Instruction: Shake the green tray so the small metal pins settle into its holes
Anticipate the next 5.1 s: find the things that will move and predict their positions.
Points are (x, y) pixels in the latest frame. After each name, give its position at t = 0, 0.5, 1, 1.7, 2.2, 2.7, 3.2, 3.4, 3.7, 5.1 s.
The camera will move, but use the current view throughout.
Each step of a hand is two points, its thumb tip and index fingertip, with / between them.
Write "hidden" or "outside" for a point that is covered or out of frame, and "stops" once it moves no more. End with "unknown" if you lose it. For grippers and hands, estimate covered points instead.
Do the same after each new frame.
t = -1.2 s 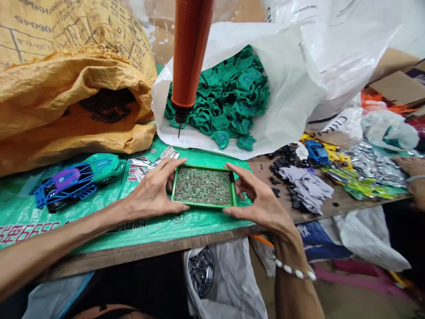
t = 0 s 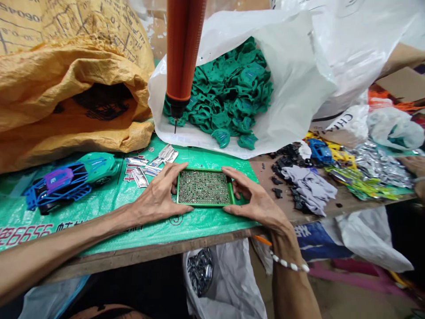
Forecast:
left hand: (191, 206)/(192, 163) (188, 205)/(188, 161) (207, 201)/(201, 149) (187, 204)/(184, 156) (210, 203)/(201, 149) (200, 206)/(192, 155) (197, 207)/(190, 154) (189, 204)/(188, 156) (187, 205)/(189, 158) (191, 213)/(188, 157)
right hand: (224, 206)/(223, 169) (240, 182)/(242, 163) (247, 185)/(233, 171) (241, 192)/(233, 171) (244, 186)/(236, 170) (237, 190)/(230, 172) (221, 205)/(210, 172) (187, 207)/(185, 175) (178, 200)/(182, 174) (197, 175)/(196, 179)

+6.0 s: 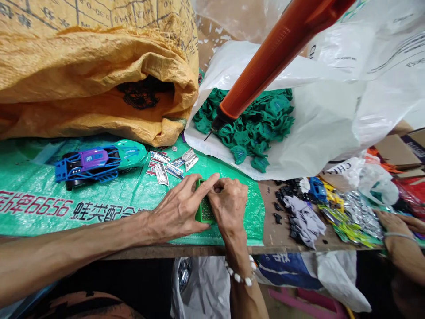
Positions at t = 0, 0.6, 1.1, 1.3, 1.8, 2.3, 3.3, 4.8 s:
left hand: (205, 223)/(219, 175) (202, 212)/(215, 173) (201, 220)/(212, 169) stops
right hand: (213, 180)/(211, 190) (211, 182)/(209, 188) (212, 185)/(209, 191) (213, 184)/(210, 191) (214, 186)/(211, 192) (222, 185)/(219, 190) (214, 185)/(212, 192) (213, 186)/(214, 195)

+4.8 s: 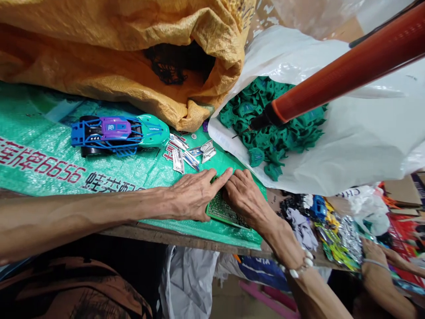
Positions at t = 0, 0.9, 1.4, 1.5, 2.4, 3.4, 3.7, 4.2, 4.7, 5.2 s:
left hand: (206, 214)/(231, 168) (204, 211)/(227, 169) (204, 210)/(231, 166) (204, 209)/(230, 167) (204, 205)/(233, 171) stops
right hand: (227, 184)/(225, 193) (229, 187)/(222, 187) (239, 193)/(215, 188) (240, 193)/(217, 191) (280, 218)/(276, 219) (260, 223)/(259, 224) (258, 224)/(252, 226) (271, 228)/(267, 225) (242, 219)/(240, 226) (240, 214)/(231, 218)

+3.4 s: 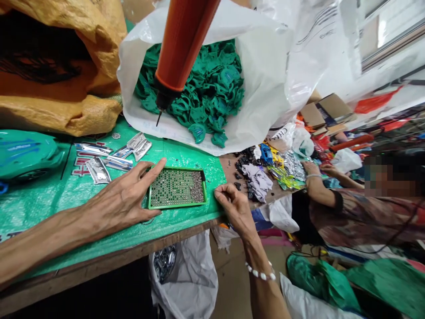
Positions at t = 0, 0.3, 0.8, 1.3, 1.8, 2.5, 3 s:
right hand: (216, 192)/(216, 193) (215, 194)/(212, 198) (225, 192)/(223, 190) (192, 199)/(193, 206) (188, 195)/(183, 203) (203, 196)/(192, 198) (190, 197)/(192, 204)

